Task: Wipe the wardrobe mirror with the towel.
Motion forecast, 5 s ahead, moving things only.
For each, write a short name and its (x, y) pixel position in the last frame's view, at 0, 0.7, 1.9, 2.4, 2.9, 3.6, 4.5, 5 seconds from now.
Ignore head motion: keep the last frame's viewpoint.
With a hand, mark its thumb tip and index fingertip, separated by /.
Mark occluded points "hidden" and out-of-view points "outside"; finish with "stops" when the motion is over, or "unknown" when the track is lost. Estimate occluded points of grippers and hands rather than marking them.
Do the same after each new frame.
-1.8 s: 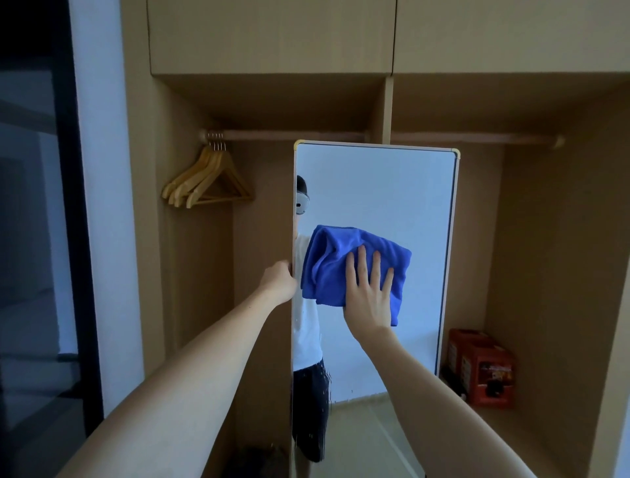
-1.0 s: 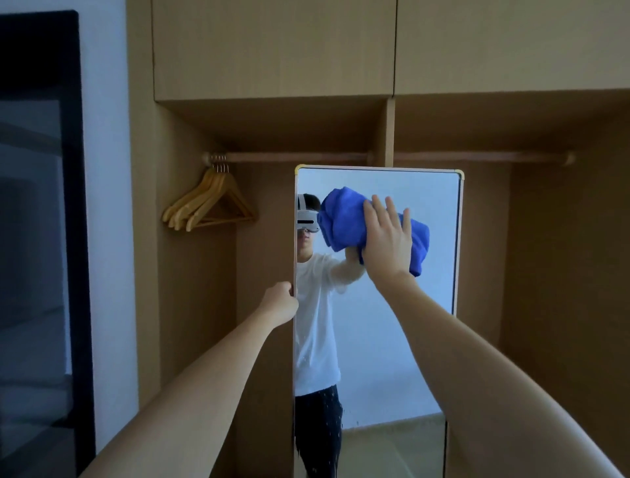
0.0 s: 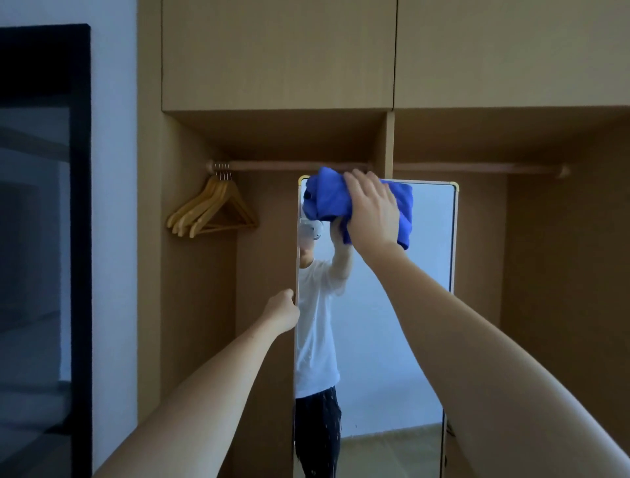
blue towel: (358, 205) (361, 237) (398, 224) (402, 251) (415, 238) (428, 225) (360, 256) (365, 253)
left hand: (290, 305)/(295, 303) (291, 307)/(293, 297) (301, 252)/(302, 250) (291, 245)/(288, 246) (295, 244)/(293, 248) (292, 249)/(297, 255) (294, 249)/(296, 252) (295, 251)/(297, 261)
right hand: (351, 213)/(350, 177) (366, 245)/(361, 230) (391, 239)/(388, 225) (407, 260)/(405, 249) (403, 264)/(405, 242) (428, 235)/(425, 214) (352, 271)/(348, 249) (370, 264)/(365, 250)

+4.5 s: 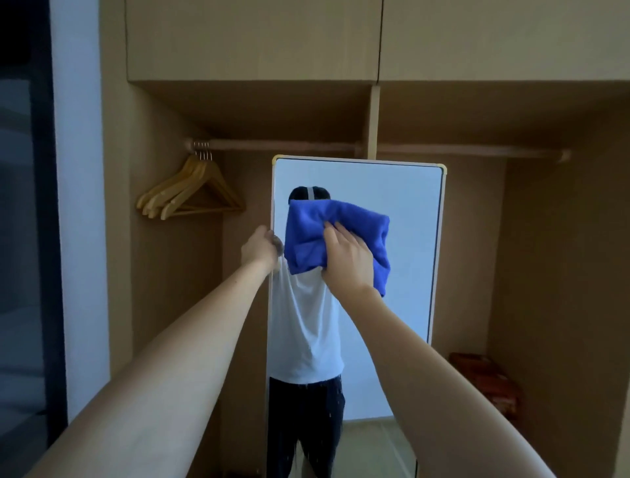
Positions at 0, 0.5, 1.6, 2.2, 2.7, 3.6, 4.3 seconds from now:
blue towel: (337, 241) (339, 238) (335, 276) (359, 249) (358, 310) (380, 303) (353, 321)
left hand: (268, 234)/(272, 237) (269, 235)/(271, 246) (265, 235)/(271, 250) (266, 257)/(270, 264) (267, 267)/(271, 273) (268, 268)/(274, 278) (266, 271)/(271, 282)
right hand: (328, 257)/(324, 234) (344, 251)/(340, 236) (337, 301)/(329, 281) (356, 260)/(354, 242) (360, 331)/(352, 310) (372, 319)/(378, 293) (350, 334)/(348, 317)

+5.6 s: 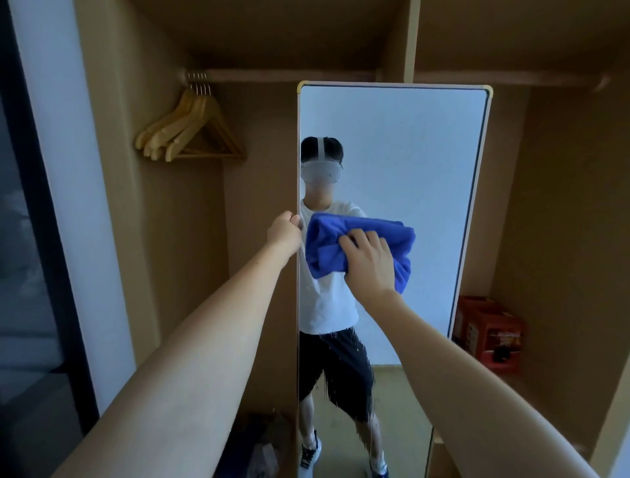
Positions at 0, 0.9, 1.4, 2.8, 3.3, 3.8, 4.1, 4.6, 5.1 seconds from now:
blue towel: (359, 249) (397, 258) (419, 198) (410, 270) (392, 269) (373, 235) (368, 277) (358, 251) (358, 237)
right hand: (360, 269)/(348, 253) (390, 274)/(389, 250) (424, 211)/(428, 188) (405, 277)/(409, 254) (382, 290)/(385, 273) (371, 247)/(368, 230) (362, 291)/(357, 278) (355, 264)/(350, 252) (358, 249)/(364, 223)

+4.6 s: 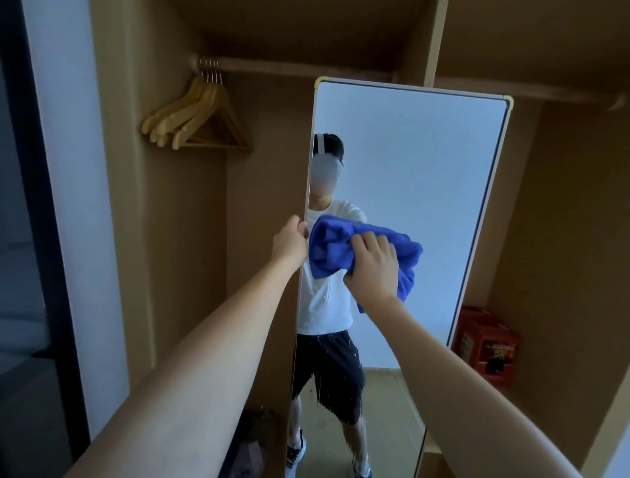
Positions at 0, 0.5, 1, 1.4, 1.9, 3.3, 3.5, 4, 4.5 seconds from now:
blue towel: (364, 255) (366, 241) (367, 292) (380, 240) (383, 280) (360, 304) (364, 258) (358, 306) (371, 245)
right hand: (361, 268)/(357, 255) (365, 253)/(373, 227) (363, 309)/(359, 292) (376, 253)/(382, 223) (382, 288)/(384, 271) (350, 311)/(347, 300) (363, 268)/(367, 250) (344, 320)/(342, 306) (367, 253)/(365, 233)

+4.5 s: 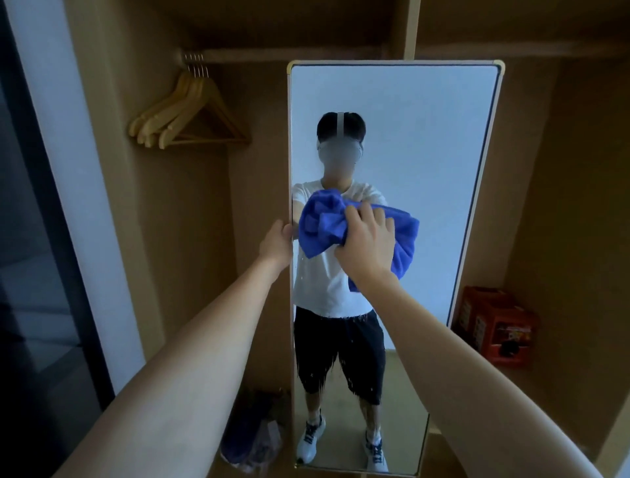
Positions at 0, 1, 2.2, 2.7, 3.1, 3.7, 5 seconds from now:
blue towel: (356, 232) (348, 298) (344, 266) (355, 345) (349, 273) (349, 314) (373, 384)
left hand: (288, 225)/(292, 226) (286, 226)/(289, 230) (294, 257)/(295, 258) (288, 260)/(284, 255) (292, 266)/(291, 264) (289, 269)/(285, 266) (288, 280)/(285, 277)
right hand: (352, 241)/(350, 220) (340, 314)/(337, 301) (344, 276)/(342, 264) (342, 350)/(337, 339) (353, 284)/(352, 271) (348, 327)/(344, 313) (360, 388)/(355, 378)

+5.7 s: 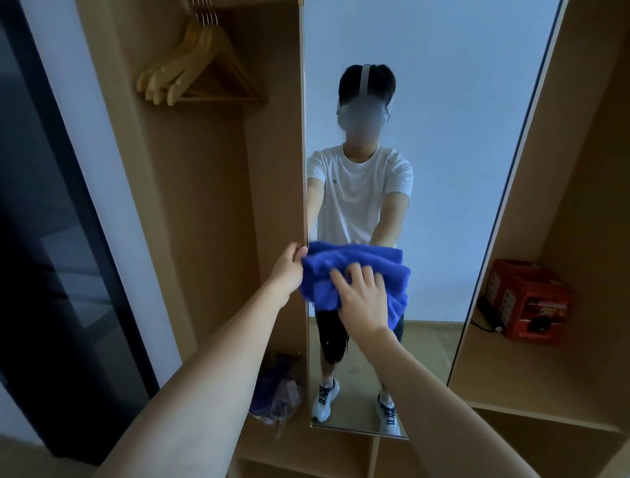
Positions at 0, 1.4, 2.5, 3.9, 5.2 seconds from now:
blue towel: (354, 283) (356, 203) (386, 335) (423, 268) (424, 364)
left hand: (302, 246)/(304, 244) (304, 254)/(307, 256) (301, 274)/(299, 262) (303, 313)/(298, 295) (301, 314)/(297, 292)
right hand: (347, 299)/(340, 274) (362, 212)/(354, 189) (371, 346)/(366, 334) (429, 280)/(428, 259) (418, 362)/(410, 346)

